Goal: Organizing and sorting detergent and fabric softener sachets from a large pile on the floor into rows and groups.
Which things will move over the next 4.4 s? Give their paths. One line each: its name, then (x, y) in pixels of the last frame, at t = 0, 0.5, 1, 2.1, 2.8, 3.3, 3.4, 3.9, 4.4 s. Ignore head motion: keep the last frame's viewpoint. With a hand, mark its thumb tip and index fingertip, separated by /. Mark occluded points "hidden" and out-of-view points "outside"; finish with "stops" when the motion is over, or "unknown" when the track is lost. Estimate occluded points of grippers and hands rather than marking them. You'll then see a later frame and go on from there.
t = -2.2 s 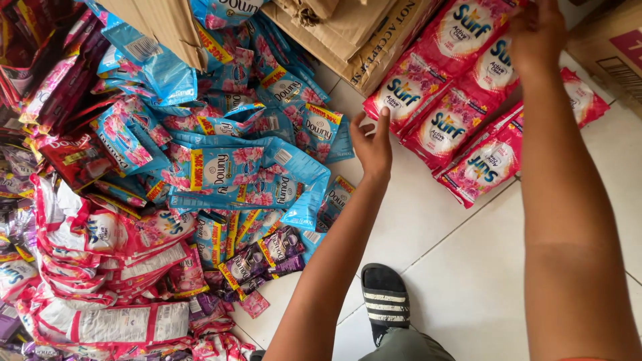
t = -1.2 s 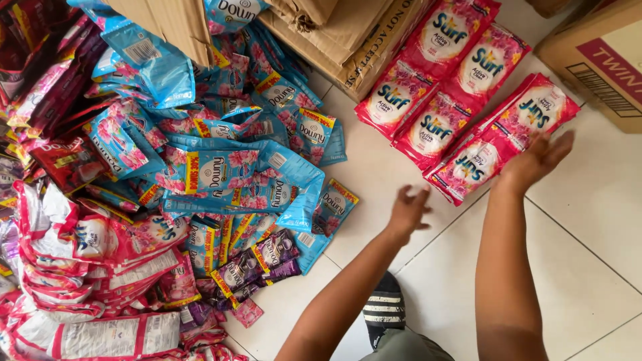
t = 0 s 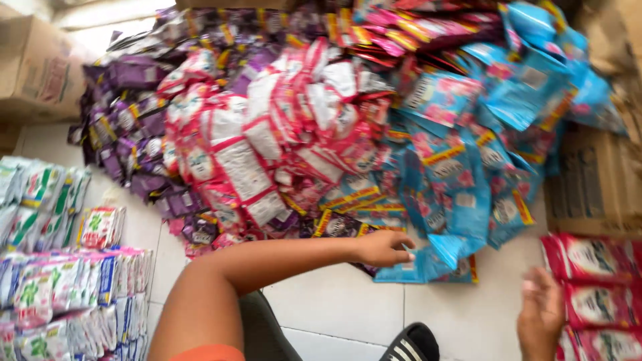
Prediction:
pink Surf sachet strip: (246, 175) (246, 175) (246, 161) (318, 103) (417, 214) (421, 237) (440, 242) (433, 214) (373, 149)
left hand: (412, 260)/(413, 249) (240, 151)/(244, 143) (227, 156)/(226, 150) (252, 186)/(264, 206) (275, 167)/(290, 155) (301, 160)/(340, 148) (331, 165)/(369, 157) (381, 189)/(423, 179) (359, 211)/(395, 178)
right hand: (528, 285)/(537, 271) (287, 207)/(286, 195) (274, 199)/(280, 191) unknown

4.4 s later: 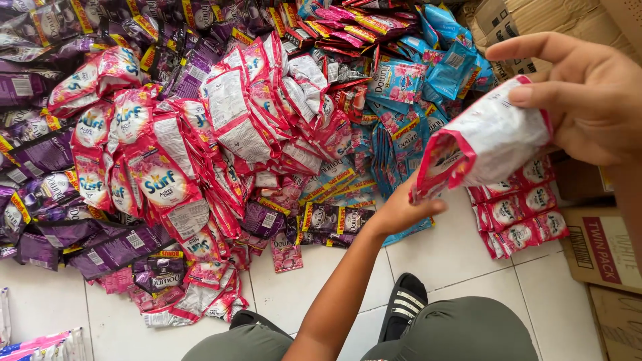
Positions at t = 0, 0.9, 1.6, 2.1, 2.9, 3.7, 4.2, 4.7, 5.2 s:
pink Surf sachet strip: (481, 140) (418, 168) (434, 183) (429, 188) (444, 192) (453, 194) (421, 208) (446, 225) (445, 240)
left hand: (438, 195)/(443, 164) (408, 173)/(414, 156) (439, 194)/(433, 157) (435, 195)/(439, 161) (442, 200)/(447, 168) (466, 219)/(460, 171) (447, 216)/(450, 184) (427, 212)/(412, 192) (385, 213)/(396, 214)
right hand: (517, 98)/(495, 59) (461, 186)/(456, 164) (460, 173)/(459, 167) (463, 179)/(463, 174) (472, 191)/(466, 184) (475, 192)/(479, 180) (471, 194)/(453, 195) (465, 218)/(463, 196) (517, 238)/(506, 210)

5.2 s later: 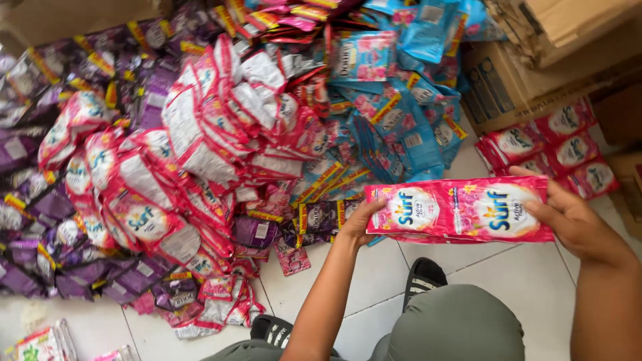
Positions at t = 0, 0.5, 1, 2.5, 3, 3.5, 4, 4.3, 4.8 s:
pink Surf sachet strip: (456, 211) (427, 227) (419, 220) (515, 170) (508, 180) (492, 167) (492, 167) hidden hidden
left hand: (378, 196)/(395, 193) (424, 239)/(402, 212) (417, 229)/(409, 210) (516, 173)/(486, 167) (483, 184)/(459, 175) (336, 143)/(314, 131) (134, 201)/(126, 189) (73, 261)/(75, 252) (82, 278)/(84, 268)
right hand: (528, 205)/(516, 172) (478, 221)/(475, 212) (472, 221)/(476, 212) unknown

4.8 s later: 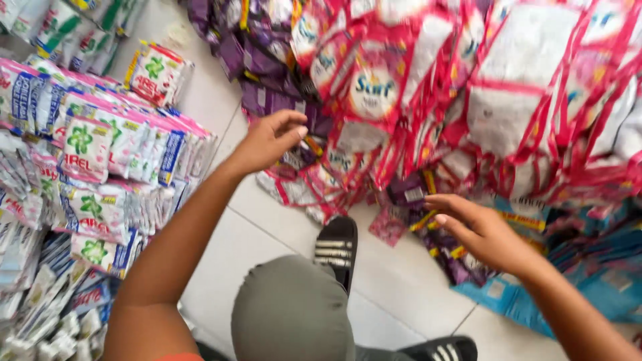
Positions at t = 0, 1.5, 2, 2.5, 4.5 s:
pink Surf sachet strip: (374, 90) (439, 146) (619, 216) outside outside
left hand: (303, 132)/(305, 120) (353, 145)/(340, 105) (477, 199)/(512, 160) outside outside
right hand: (439, 219)/(428, 199) (527, 190)/(505, 190) unknown

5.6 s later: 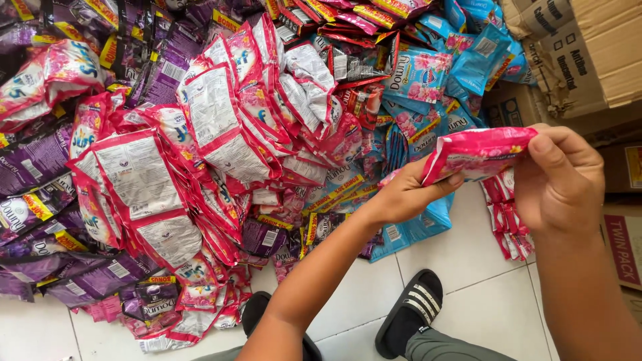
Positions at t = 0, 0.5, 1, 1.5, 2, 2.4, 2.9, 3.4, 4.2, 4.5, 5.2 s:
pink Surf sachet strip: (476, 152) (438, 117) (360, 110) (338, 121) (406, 142) (451, 161) (426, 176) (460, 178) (471, 238) (471, 235) (539, 227)
left hand: (458, 183)/(467, 171) (416, 114)/(435, 103) (325, 57)/(364, 44) (284, 67)/(318, 41) (395, 122)/(387, 89) (452, 186)/(459, 144) (435, 182)/(455, 157) (430, 211)/(416, 162) (466, 233)/(454, 215) (476, 234)/(464, 219) (519, 247)/(510, 240)
right hand: (546, 146)/(530, 137) (436, 207)/(409, 158) (371, 214)/(363, 196) (413, 188)/(407, 182) (480, 164)/(482, 134) (485, 171)/(491, 138) (473, 168)/(469, 147) (488, 178)/(489, 137) (501, 251)/(497, 242) (499, 254)/(494, 243) (571, 225)/(576, 221)

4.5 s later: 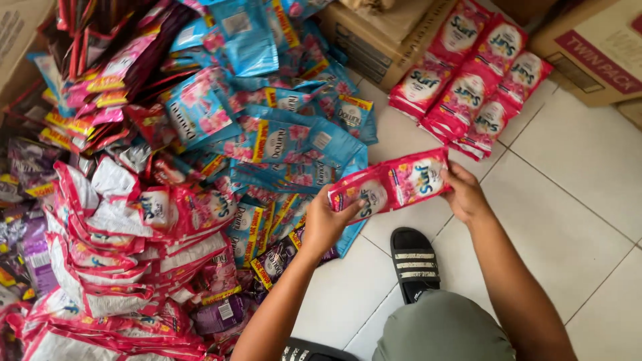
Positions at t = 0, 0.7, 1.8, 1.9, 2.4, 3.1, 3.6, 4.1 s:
pink Surf sachet strip: (391, 187) (483, 105) (479, 95) (474, 101) (483, 97) (436, 142) hidden hidden
left hand: (364, 205)/(350, 194) (464, 149)/(455, 145) (448, 140)/(442, 152) (449, 144)/(439, 155) (456, 173)/(464, 137) (351, 238)/(328, 206) outside outside
right hand: (445, 173)/(438, 163) (521, 71)/(524, 62) (467, 76)/(486, 57) (482, 75)/(495, 60) (515, 76)/(515, 77) (368, 157)/(356, 150) outside outside

